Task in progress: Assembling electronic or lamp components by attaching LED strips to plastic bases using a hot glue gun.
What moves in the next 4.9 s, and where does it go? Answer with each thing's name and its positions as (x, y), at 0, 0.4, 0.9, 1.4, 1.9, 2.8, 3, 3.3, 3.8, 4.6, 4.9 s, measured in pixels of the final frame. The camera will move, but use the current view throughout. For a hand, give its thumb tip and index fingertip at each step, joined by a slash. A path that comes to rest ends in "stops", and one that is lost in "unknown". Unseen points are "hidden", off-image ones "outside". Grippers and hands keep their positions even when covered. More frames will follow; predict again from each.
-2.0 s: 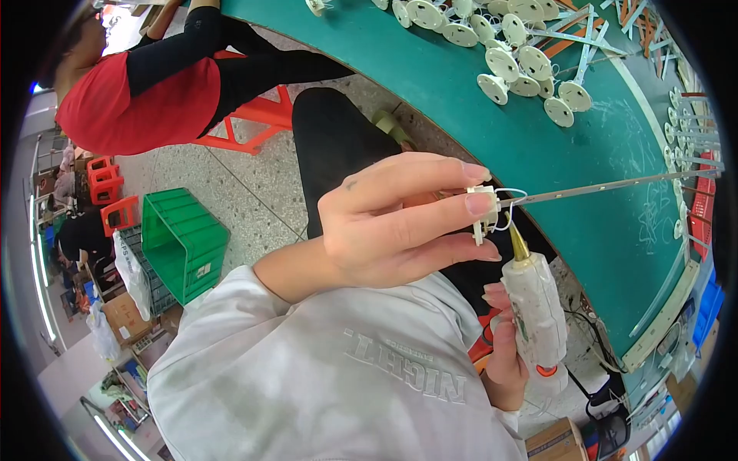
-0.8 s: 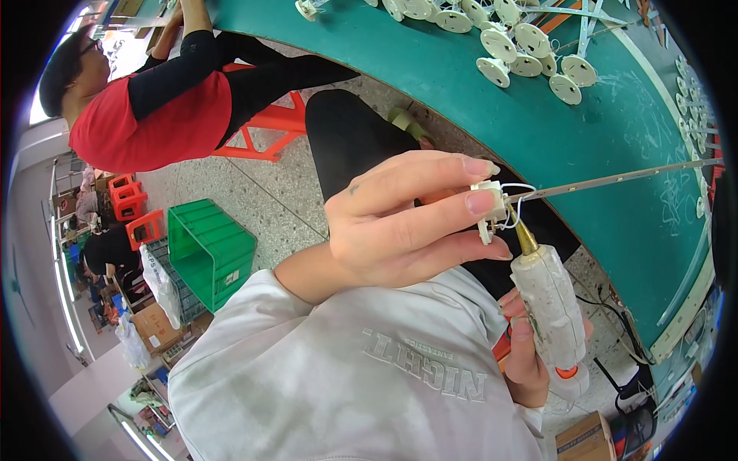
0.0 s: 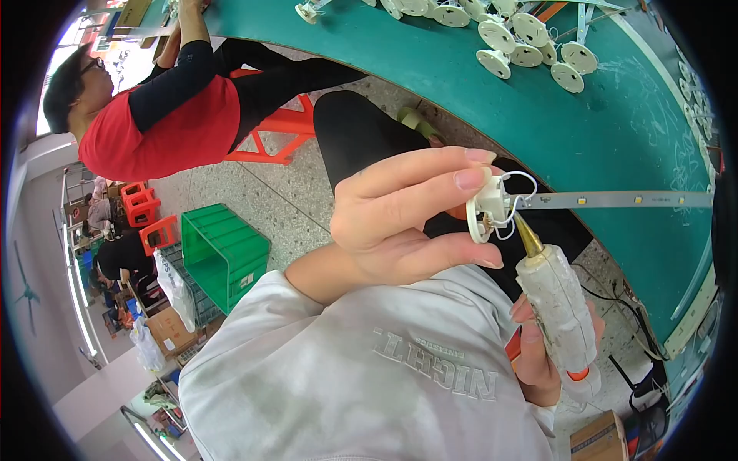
white hot glue gun: (558, 309) (559, 315) (551, 316) (553, 308) (549, 307) (543, 305) (544, 303) (542, 300) (539, 299) (643, 171) (638, 169)
LED strip with round white base: (588, 199) (600, 232) (615, 265) (621, 238) (614, 262) (620, 259) (625, 254) (620, 208) (619, 209) (661, 73) hidden
left hand: (488, 262)/(475, 168) (490, 270)/(483, 171) (485, 265)/(476, 158) (459, 209)/(490, 149) (436, 191)/(500, 162) (439, 189)/(499, 162) (436, 181)/(502, 168) (437, 156)/(505, 174) (452, 177)/(490, 150) (453, 147)/(453, 94) (519, 160)/(509, 86)
right hand: (508, 334)/(529, 307) (505, 339)/(532, 313) (526, 330)/(529, 312) (525, 326)/(532, 302) (529, 325)/(534, 305) (522, 328)/(525, 312) (526, 326)/(531, 308) (517, 320)/(520, 305) (524, 325)/(524, 307) (644, 189)/(663, 178) (638, 197)/(660, 175)

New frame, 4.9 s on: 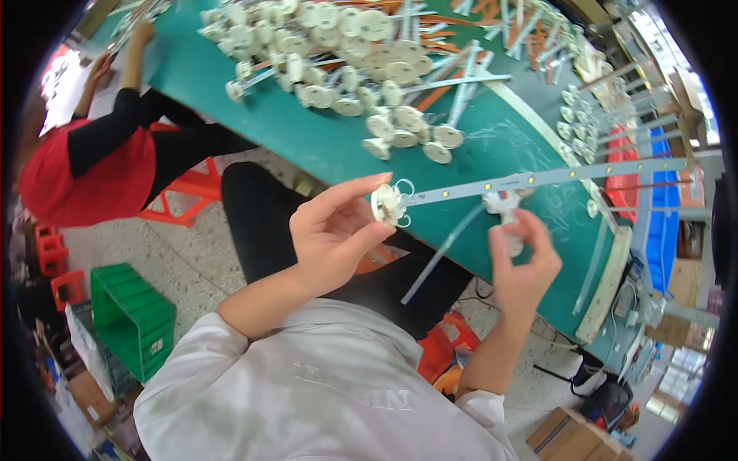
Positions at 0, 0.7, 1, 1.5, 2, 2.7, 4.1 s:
white hot glue gun: (505, 207) (494, 202) (494, 202) (494, 202) (494, 202) (494, 202) (502, 267)
LED strip with round white base: (525, 181) (642, 213) (632, 185) (632, 186) (632, 186) (632, 186) hidden
LED strip with round white base: (459, 101) (459, 101) (459, 101) (459, 101) (461, 91) (510, 160) (414, 180)
left hand: (387, 225)/(379, 173) (367, 214)/(365, 187) (345, 215)/(346, 197) (347, 222)/(348, 213) (353, 242)/(354, 237) (383, 208)/(366, 157) (341, 219)/(361, 204)
right hand: (498, 232)/(518, 210) (595, 197)/(592, 207) (588, 191)/(587, 199) (483, 140)/(492, 148) (446, 91)/(450, 77) (498, 165)/(500, 155) (474, 310)/(475, 275)

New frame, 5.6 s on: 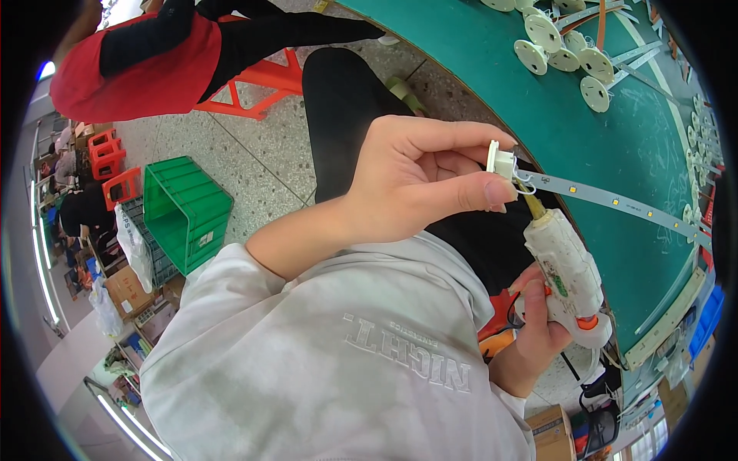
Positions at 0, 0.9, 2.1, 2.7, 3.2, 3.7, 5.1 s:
white hot glue gun: (566, 270) (561, 277) (550, 292) (547, 291) (550, 283) (547, 284) (557, 283)
LED strip with round white base: (600, 197) (603, 196) (597, 221) (590, 227) (590, 216) (591, 219) (607, 220)
left hand: (501, 191)/(512, 144) (491, 149)/(514, 160) (471, 121)/(524, 207) (472, 125)/(523, 205) (439, 113)/(513, 191) (469, 129)/(517, 200) (496, 171)/(527, 171)
right hand: (532, 284)/(557, 247) (533, 290)/(549, 262) (514, 309)/(527, 286) (520, 311)/(532, 290) (517, 308)/(530, 284) (516, 310)/(531, 287) (525, 299)/(536, 283)

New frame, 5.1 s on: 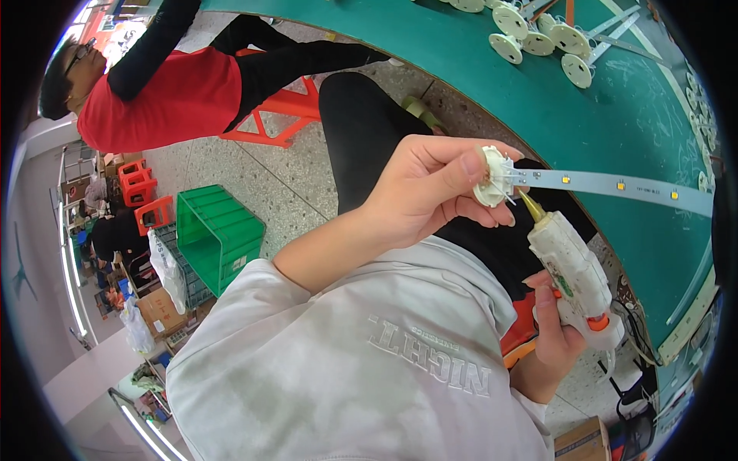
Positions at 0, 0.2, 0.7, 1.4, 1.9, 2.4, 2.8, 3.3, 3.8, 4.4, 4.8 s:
white hot glue gun: (572, 271) (570, 273) (564, 271) (573, 236) (606, 263) (580, 269) (566, 264) (563, 261) (562, 265) (550, 264) (558, 255)
LED strip with round white base: (600, 183) (603, 189) (610, 174) (575, 67) (581, 81) (564, 77) (580, 100) (583, 102) (587, 110) (580, 94) (582, 108)
left hand: (476, 152)/(515, 152) (474, 146)/(513, 155) (467, 128)/(514, 156) (445, 117)/(474, 88) (477, 135)/(471, 82) (482, 148)/(471, 86) (489, 165)/(478, 98) (493, 172)/(484, 100) (492, 177)/(481, 105) (483, 176)/(473, 105) (483, 167)/(469, 96)
right hand: (538, 288)/(548, 270) (535, 289)/(546, 268) (533, 293)/(542, 269) (544, 256)/(552, 235) (567, 274)/(585, 255) (535, 288)/(565, 259) (521, 285)/(537, 257) (523, 280)/(534, 254) (522, 279)/(535, 256) (523, 279)/(555, 248) (523, 276)/(532, 245)

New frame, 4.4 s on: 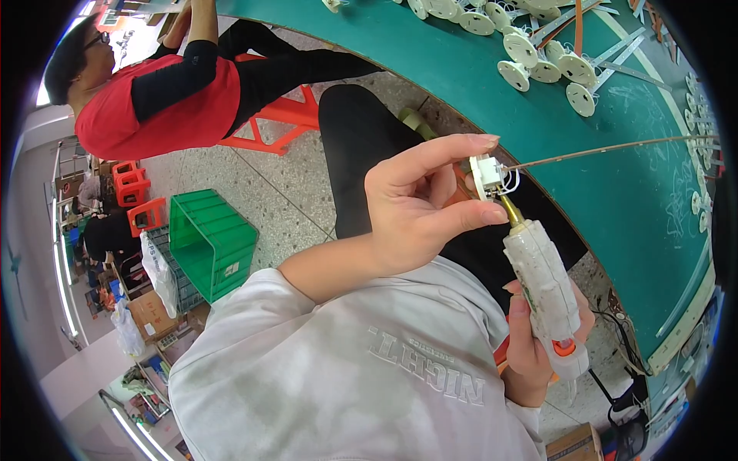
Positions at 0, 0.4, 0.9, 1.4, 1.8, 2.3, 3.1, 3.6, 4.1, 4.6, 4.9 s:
white hot glue gun: (544, 286) (552, 278) (681, 267) (665, 220) stops
LED strip with round white base: (592, 151) (591, 163) (583, 79) (681, 129) (685, 319) hidden hidden hidden hidden hidden hidden
left hand: (487, 208)/(480, 136) (487, 199)/(476, 127) (450, 134)/(471, 111) (504, 159)/(514, 130) (562, 243)/(582, 194) (432, 135)/(419, 157) (454, 167)/(432, 187) (500, 162)/(498, 149) unknown
right hand: (518, 300)/(549, 273) (519, 298)/(528, 270) (662, 253)/(675, 255) (664, 228)/(686, 223) (597, 237)/(605, 215) unknown

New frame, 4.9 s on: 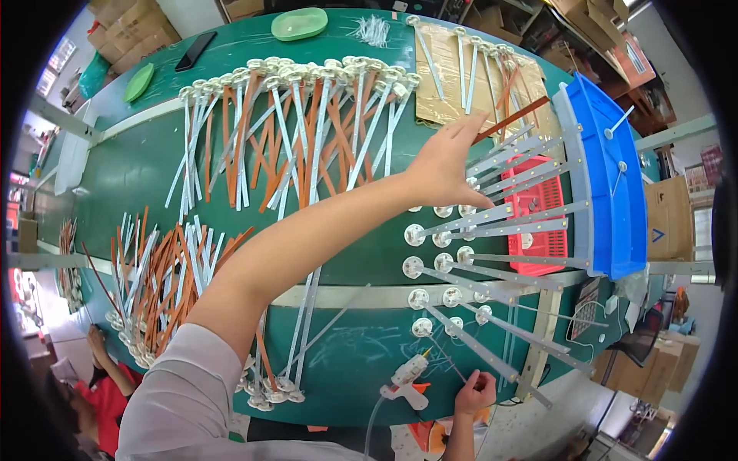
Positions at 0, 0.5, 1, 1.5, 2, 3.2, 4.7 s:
bunch of LED strips with bases: (490, 156) (492, 148) (297, 51) (271, 148) (269, 132) stops
bunch of LED strips with bases: (498, 248) (498, 248) (498, 248) (498, 248) (498, 248) (284, 152) (275, 389)
left hand: (489, 206)/(484, 112) (514, 141)/(505, 139) (318, 53)/(304, 52) (259, 161)/(296, 148) (463, 287)/(467, 187) (312, 134)/(321, 145) (285, 403)/(276, 402)
right hand: (479, 371)/(481, 375) (479, 374)/(481, 376) (482, 368)/(485, 372) (479, 370)/(480, 376) (474, 371)/(475, 377) (485, 364)/(486, 368) (393, 424)/(397, 422)

